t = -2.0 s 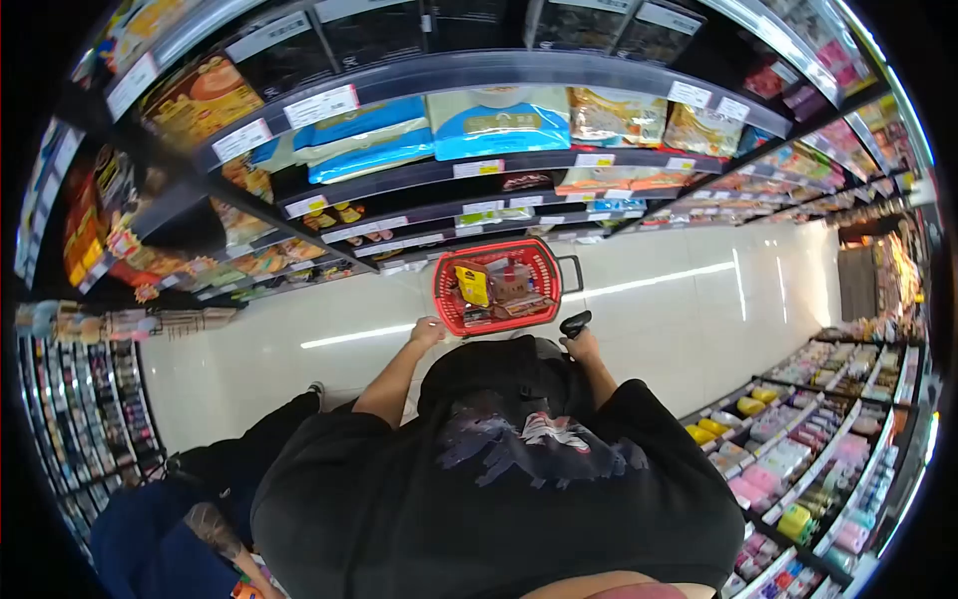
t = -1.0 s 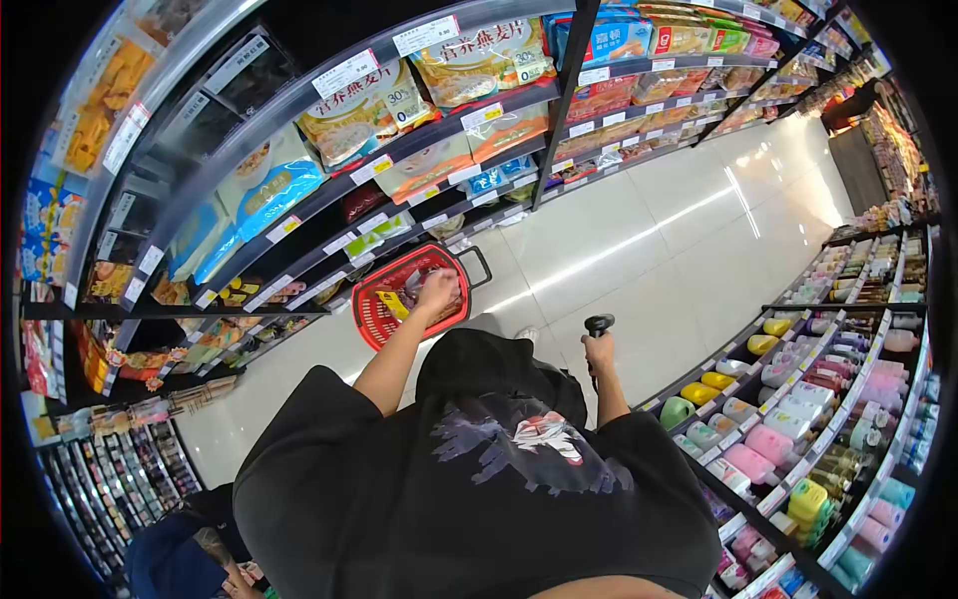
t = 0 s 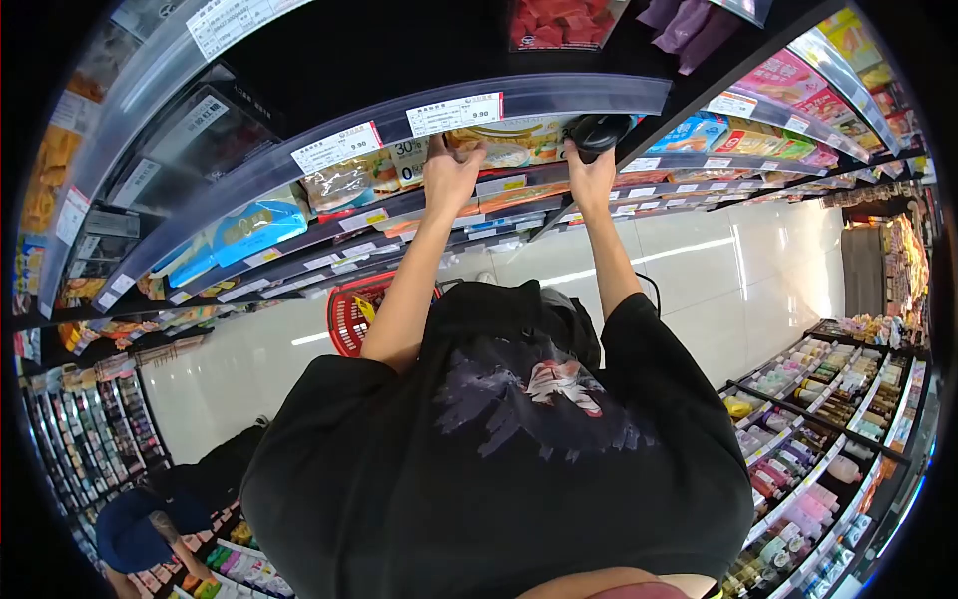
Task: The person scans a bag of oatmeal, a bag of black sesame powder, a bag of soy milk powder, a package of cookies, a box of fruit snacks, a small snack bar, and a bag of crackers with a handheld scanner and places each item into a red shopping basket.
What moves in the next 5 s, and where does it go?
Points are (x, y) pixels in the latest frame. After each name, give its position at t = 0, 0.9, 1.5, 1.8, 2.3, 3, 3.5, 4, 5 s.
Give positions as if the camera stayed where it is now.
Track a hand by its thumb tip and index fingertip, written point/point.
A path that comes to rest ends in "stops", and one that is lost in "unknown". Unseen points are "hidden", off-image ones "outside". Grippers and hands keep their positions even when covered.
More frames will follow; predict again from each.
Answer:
black handheld barcode scanner: (596, 135) (602, 146) (581, 201) (628, 244) (609, 388) (635, 437) (594, 475) (588, 482) (508, 377)
blue and red oatmeal bag: (506, 144) (501, 160) (489, 187) (505, 217) (510, 306) (445, 449) (427, 449) (409, 457) (450, 375)
left hand: (483, 146)/(445, 124) (481, 182)/(446, 159) (441, 203)/(438, 194) (422, 235)/(441, 223) (537, 267)/(563, 257) (549, 390)/(587, 380) (510, 380)/(550, 376) (473, 380)/(516, 374) (386, 360)/(404, 359)
right hand: (570, 143)/(590, 132) (569, 161)/(580, 155) (564, 207)/(568, 202) (615, 283)/(608, 250) (602, 433)/(597, 396) (643, 468)/(621, 451) (603, 508)/(588, 482) (599, 517)/(580, 487) (494, 398)/(493, 373)

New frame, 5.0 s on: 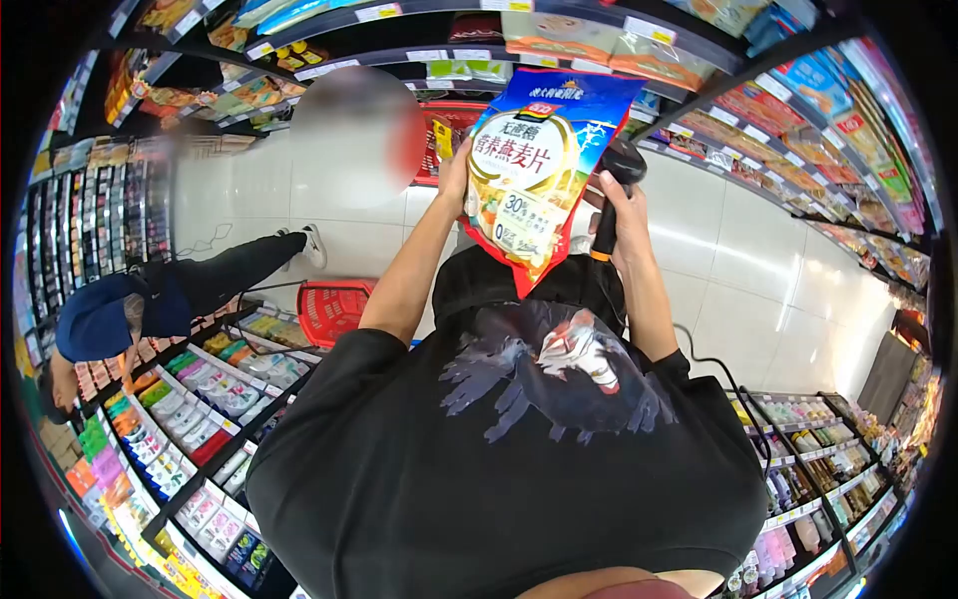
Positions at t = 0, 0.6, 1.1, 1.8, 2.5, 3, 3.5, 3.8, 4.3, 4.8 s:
black handheld barcode scanner: (620, 168) (503, 142) (487, 163) (489, 146) (467, 165) (487, 162) (527, 139) (512, 132) (505, 128) (490, 141)
blue and red oatmeal bag: (539, 168) (418, 132) (417, 141) (433, 131) (422, 131) (447, 122) (463, 129) (450, 125) (448, 128) (452, 111)
left hand: (468, 140)/(484, 154) (388, 160)/(387, 159) (383, 166)/(382, 174) (409, 152)/(407, 153) (409, 139)/(403, 138) (426, 124)/(416, 122) (439, 133)/(437, 135) (427, 135)/(426, 139) (424, 143)/(421, 146) (440, 138)/(433, 141)
right hand: (601, 176)/(598, 167) (483, 140)/(487, 150) (475, 161)/(475, 166) (482, 142)/(482, 144) (457, 164)/(460, 167) (482, 154)/(481, 157) (517, 136)/(515, 139) (501, 130)/(502, 132) (492, 127)/(495, 129) (475, 141)/(481, 144)

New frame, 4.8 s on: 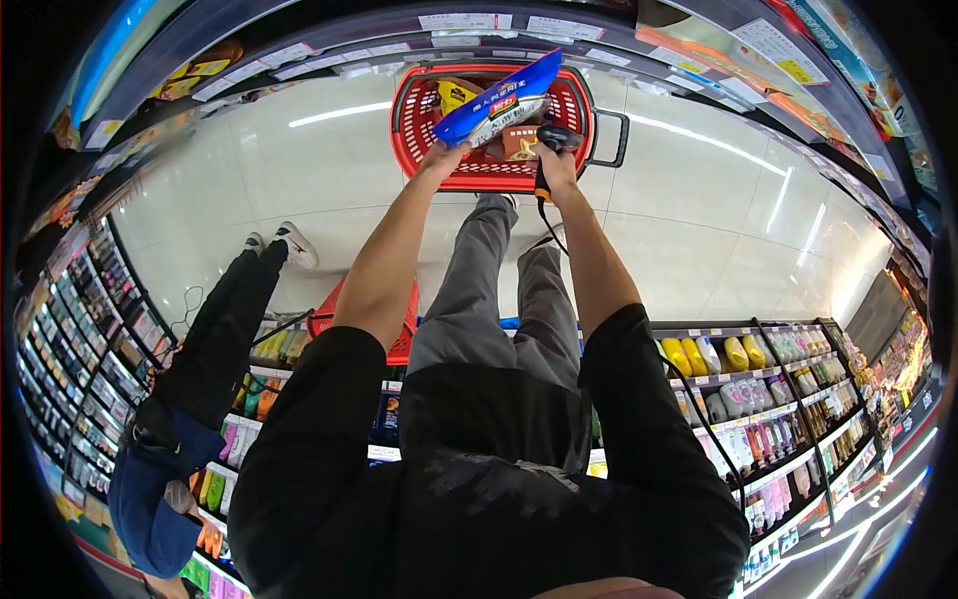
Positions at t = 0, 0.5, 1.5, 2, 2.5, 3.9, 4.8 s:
black handheld barcode scanner: (555, 142) (566, 208) (503, 213) (243, 202) (64, 245) hidden hidden
blue and red oatmeal bag: (500, 105) (487, 106) (478, 95) stops
left hand: (479, 143)/(457, 134) (438, 134)/(411, 119) (321, 309)/(325, 303) (242, 287)/(251, 278) (100, 267)/(106, 253) unknown
right hand: (535, 144)/(538, 142) (549, 225)/(556, 219) (487, 239)/(506, 223) (248, 238)/(264, 217) (79, 274)/(73, 245) unknown

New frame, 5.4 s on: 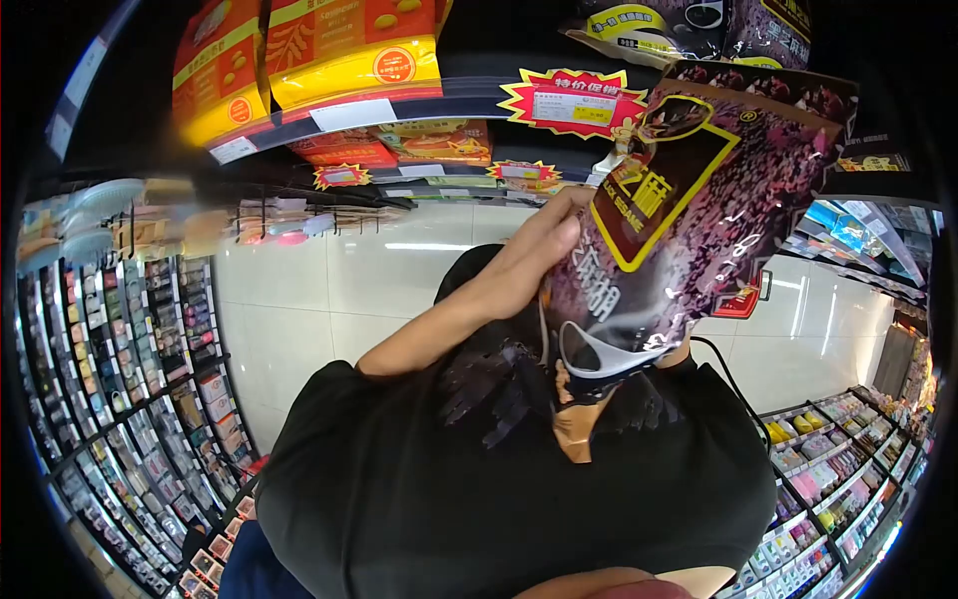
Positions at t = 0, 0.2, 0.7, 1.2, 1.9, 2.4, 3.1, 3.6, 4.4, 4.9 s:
black handheld barcode scanner: (740, 126) (741, 121) (742, 106) (605, 230) (772, 229) (824, 387) hidden hidden (780, 292) (764, 281)
purple and yellow black sesame powder bag: (689, 225) (704, 223) (565, 158) hidden hidden (731, 307) (711, 330) (749, 357) (728, 285) (735, 281)
left hand: (567, 216)/(607, 204) (591, 270)/(614, 192) (539, 212)/(602, 215) unknown
right hand: (655, 160)/(663, 115) (641, 140)/(661, 106) (671, 126)/(693, 119) (609, 315)/(593, 262) (734, 265)/(739, 211) (809, 380)/(822, 354) (767, 338)/(759, 325) (787, 349)/(781, 338) (775, 288)/(774, 289) (759, 283)/(758, 281)

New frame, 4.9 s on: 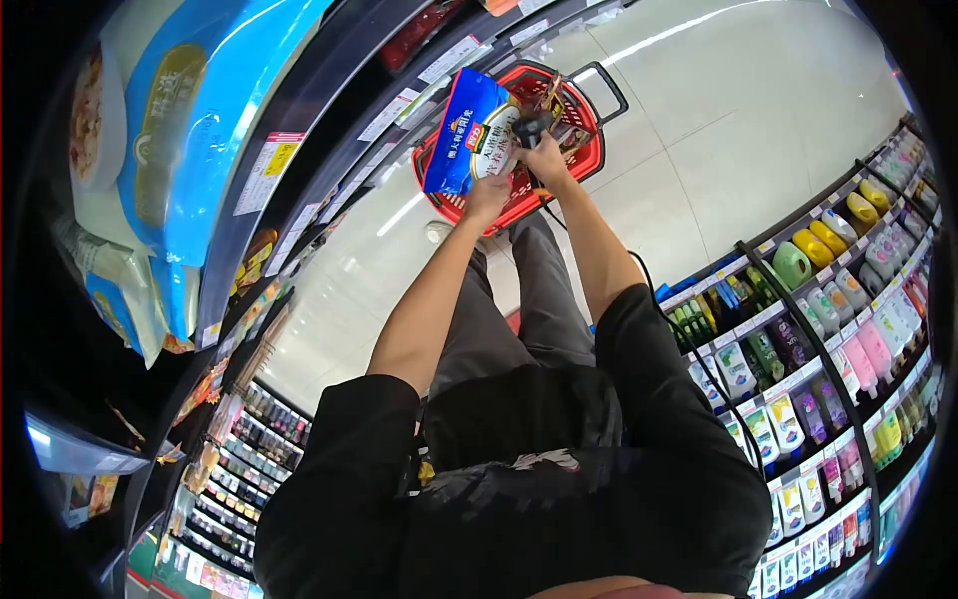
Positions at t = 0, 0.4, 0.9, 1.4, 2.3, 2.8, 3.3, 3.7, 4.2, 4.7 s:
black handheld barcode scanner: (530, 130) (554, 228) (537, 255) (348, 303) (264, 381) (232, 414) (200, 463) (207, 452) (198, 490) (199, 492)
orange and yellow soy milk powder bag: (151, 440) (151, 440) (151, 440) (151, 440) (151, 440) (151, 440) (148, 442) (157, 489) (194, 472) (207, 483)
left hand: (504, 185)/(504, 182) (481, 254)/(485, 255) (393, 339)/(400, 334) (342, 378)/(346, 373) (289, 372)/(294, 367) (177, 469)/(176, 465) (149, 443)/(142, 452) (170, 507)/(165, 503) (205, 495)/(198, 485) (233, 515)/(211, 495)
right hand: (510, 153)/(523, 137) (538, 243)/(548, 245) (521, 276)/(540, 259) (356, 323)/(365, 300) unknown

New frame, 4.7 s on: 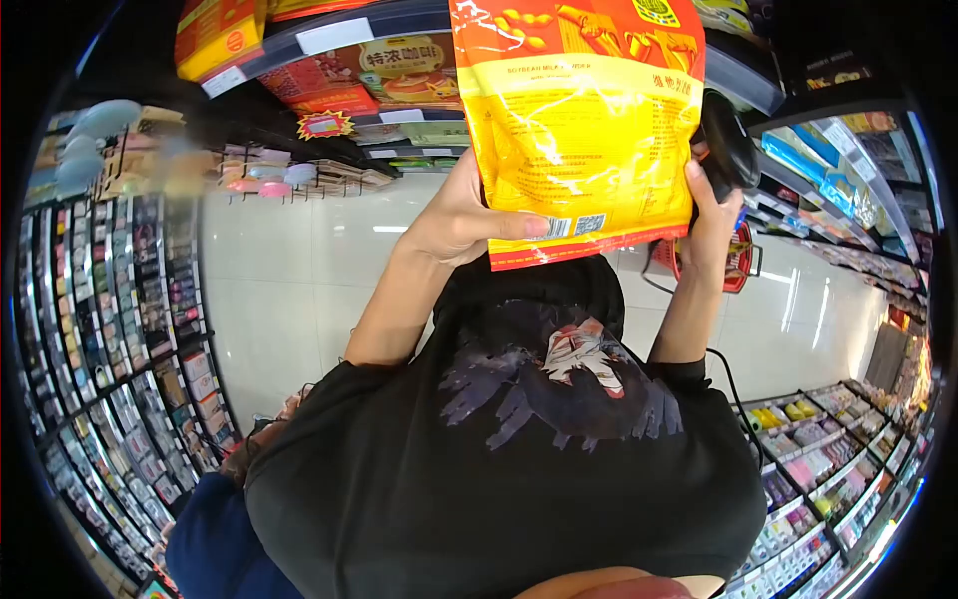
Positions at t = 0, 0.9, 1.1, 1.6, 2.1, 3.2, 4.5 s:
black handheld barcode scanner: (723, 145) (776, 345) (797, 364) (816, 351) hidden (726, 284) (718, 316)
orange and yellow soy milk powder bag: (584, 127) (773, 205) (803, 237) (806, 282) (769, 318) (715, 285) (692, 262)
left hand: (547, 233)/(551, 136) (766, 291)/(773, 205) (791, 314)/(805, 245) (779, 359)/(793, 294) (766, 303)/(765, 306) (720, 287)/(714, 283) (697, 273)/(689, 271)
right hand: (691, 164)/(704, 144) (752, 390)/(760, 361) (774, 404)/(781, 383) (811, 358)/(805, 346) (785, 345)/(777, 326) (720, 288)/(717, 287) (714, 321)/(714, 319)

